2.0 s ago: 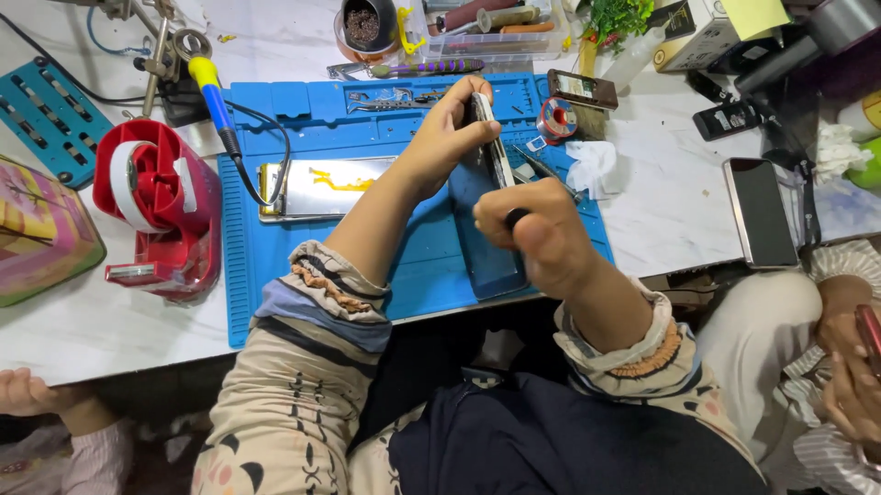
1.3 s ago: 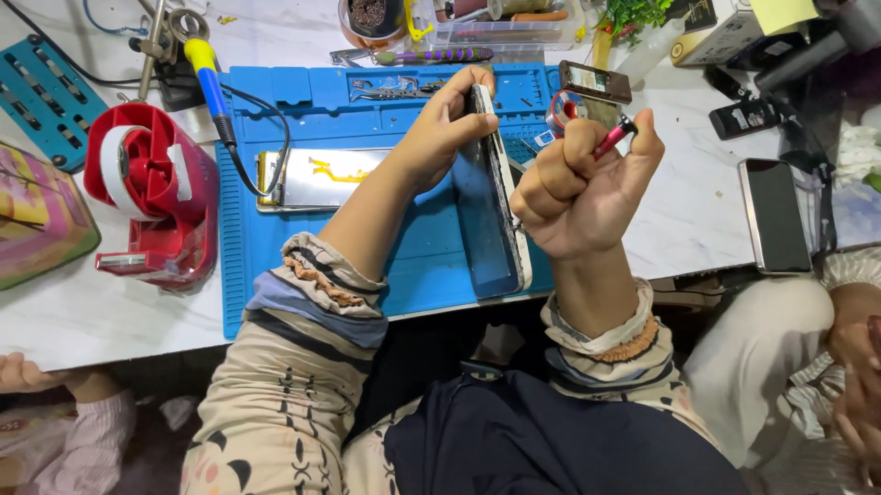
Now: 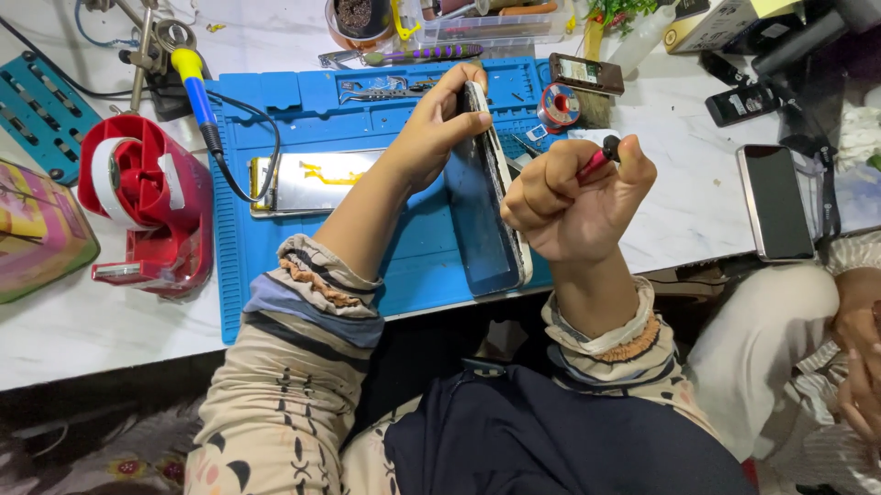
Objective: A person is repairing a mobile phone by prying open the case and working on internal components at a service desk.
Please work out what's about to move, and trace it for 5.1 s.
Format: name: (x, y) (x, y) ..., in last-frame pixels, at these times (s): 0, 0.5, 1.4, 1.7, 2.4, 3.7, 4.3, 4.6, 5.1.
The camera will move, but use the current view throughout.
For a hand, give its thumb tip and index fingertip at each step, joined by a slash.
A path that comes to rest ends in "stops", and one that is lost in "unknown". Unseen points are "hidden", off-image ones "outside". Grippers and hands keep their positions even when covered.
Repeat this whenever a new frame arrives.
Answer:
red precision screwdriver with black cap: (575, 179) (505, 272) (546, 276) (563, 260) (597, 248) (600, 244) (610, 234) (582, 256) (587, 262)
right hand: (628, 138)/(574, 193) (505, 283)/(521, 271) (577, 314)/(558, 320) (619, 289)/(590, 301) (653, 268)/(613, 286) (663, 254)/(620, 276) (680, 238)/(638, 259) (637, 297)/(602, 302) (640, 310)/(603, 310)

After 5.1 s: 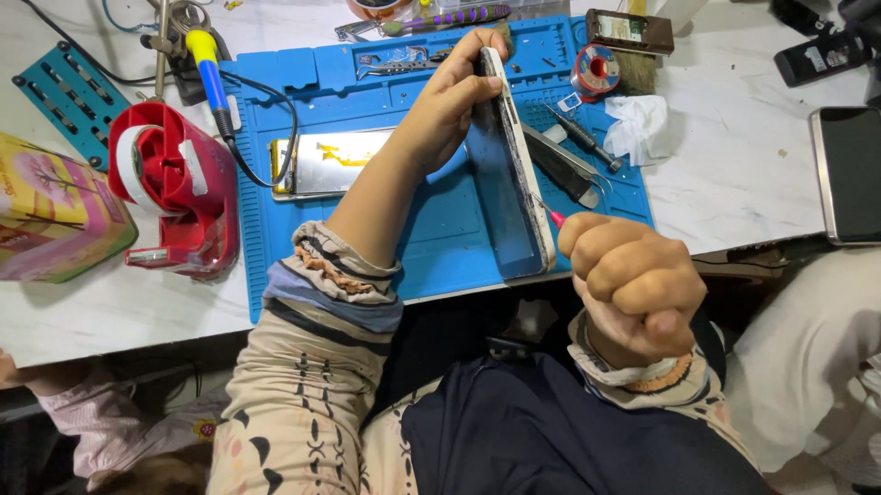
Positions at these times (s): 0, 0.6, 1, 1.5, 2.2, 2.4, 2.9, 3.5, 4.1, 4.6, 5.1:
white-backed tablet phone: (511, 164) (509, 165) (509, 164) (508, 166) (507, 165) (507, 164) (509, 170) (500, 163) (509, 165) (510, 160) (490, 164)
red precision screwdriver with black cap: (606, 261) (635, 243) (646, 269) (630, 240) (590, 233) (602, 230) (632, 221) hidden hidden hidden (722, 328)
left hand: (496, 90)/(504, 62) (494, 90)/(501, 62) (494, 89)/(500, 61) (494, 90)/(501, 64) (497, 87)/(500, 59) (500, 90)/(502, 63) (499, 90)/(500, 66) (500, 90)/(500, 64) (498, 91)/(497, 63) (504, 89)/(498, 62) (487, 88)/(484, 52)
right hand: (662, 321)/(624, 312) (718, 265)/(671, 279) (750, 267)/(701, 298) (716, 198)/(684, 253) (617, 199)/(599, 248) (568, 259)/(578, 292) (715, 162)/(679, 208) (576, 172)/(583, 224) (459, 364)/(502, 361) (525, 384)/(533, 364) (788, 424)/(686, 392)

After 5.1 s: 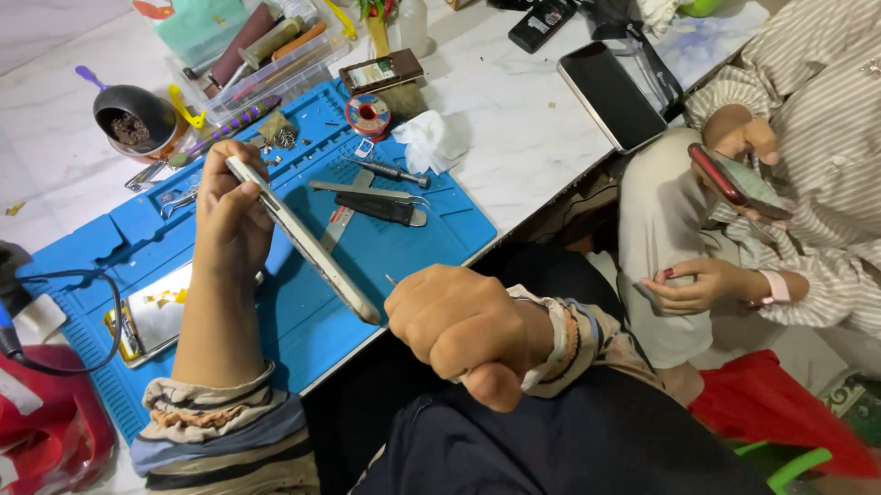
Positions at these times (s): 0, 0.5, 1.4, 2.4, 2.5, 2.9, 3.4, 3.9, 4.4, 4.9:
red precision screwdriver with black cap: (434, 320) (508, 199) (523, 198) (548, 206) (559, 201) (570, 197) (553, 202) (556, 200) hidden hidden
smartphone in red case: (739, 183) (739, 183) (739, 183) (739, 183) (739, 183) (739, 183) (739, 183) (739, 183) (743, 181) (691, 198)
left hand: (254, 186)/(239, 157) (250, 188)/(236, 160) (250, 188)/(236, 160) (247, 197)/(235, 168) (247, 195)/(235, 167) (248, 193)/(238, 166) (250, 196)/(236, 168) (251, 197)/(237, 172) (260, 195)/(250, 170) (255, 196)/(247, 174)
right hand: (472, 384)/(456, 378) (578, 150)/(553, 198) (598, 128)/(577, 177) (624, 168)/(585, 213) (632, 166)/(592, 212) (643, 161)/(601, 209) (623, 168)/(584, 215) (596, 183)/(561, 224) (741, 213)/(736, 121) (674, 230)/(689, 176)

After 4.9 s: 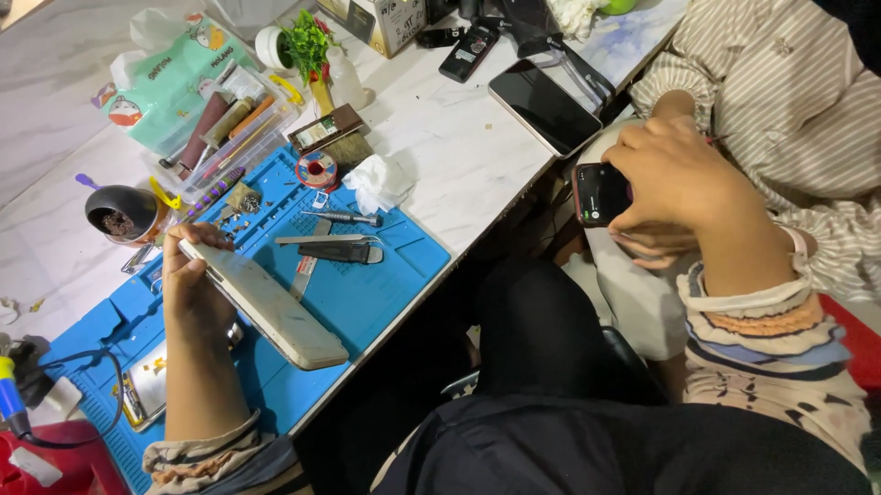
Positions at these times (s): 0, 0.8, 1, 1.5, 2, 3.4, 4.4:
white-backed tablet phone: (266, 302) (263, 303) (262, 303) (257, 301) (250, 299) stops
red precision screwdriver with black cap: hidden hidden hidden (472, 135) (467, 140) (484, 157) (450, 159)
smartphone in red case: (629, 194) (619, 201) (590, 183) (447, 178) stops
right hand: (609, 230)/(616, 175) (595, 231)/(597, 174) (552, 221)/(568, 142) (397, 183)/(446, 153) (460, 144)/(426, 152) (487, 164)/(457, 161) (457, 157)/(414, 161)

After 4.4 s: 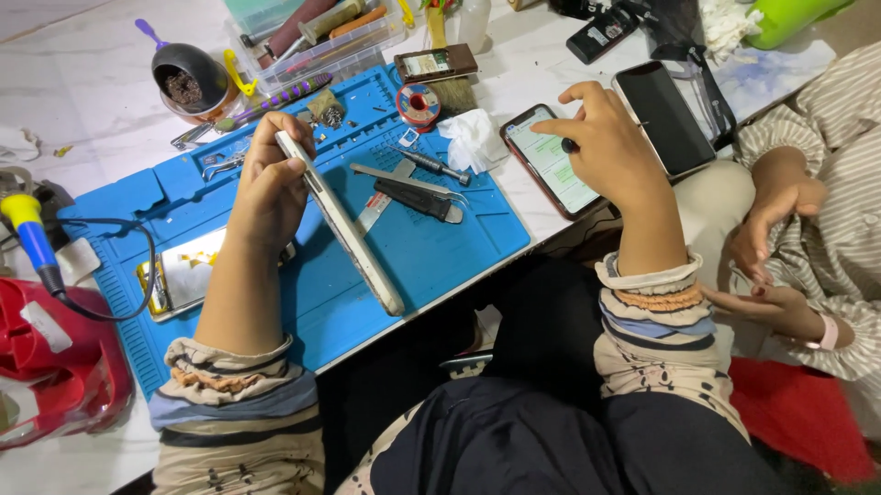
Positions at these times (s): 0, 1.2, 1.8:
red precision screwdriver with black cap: (577, 142) (583, 136) (601, 147)
right hand: (586, 142)/(537, 131) (578, 129)/(555, 118) (607, 147)/(566, 135)

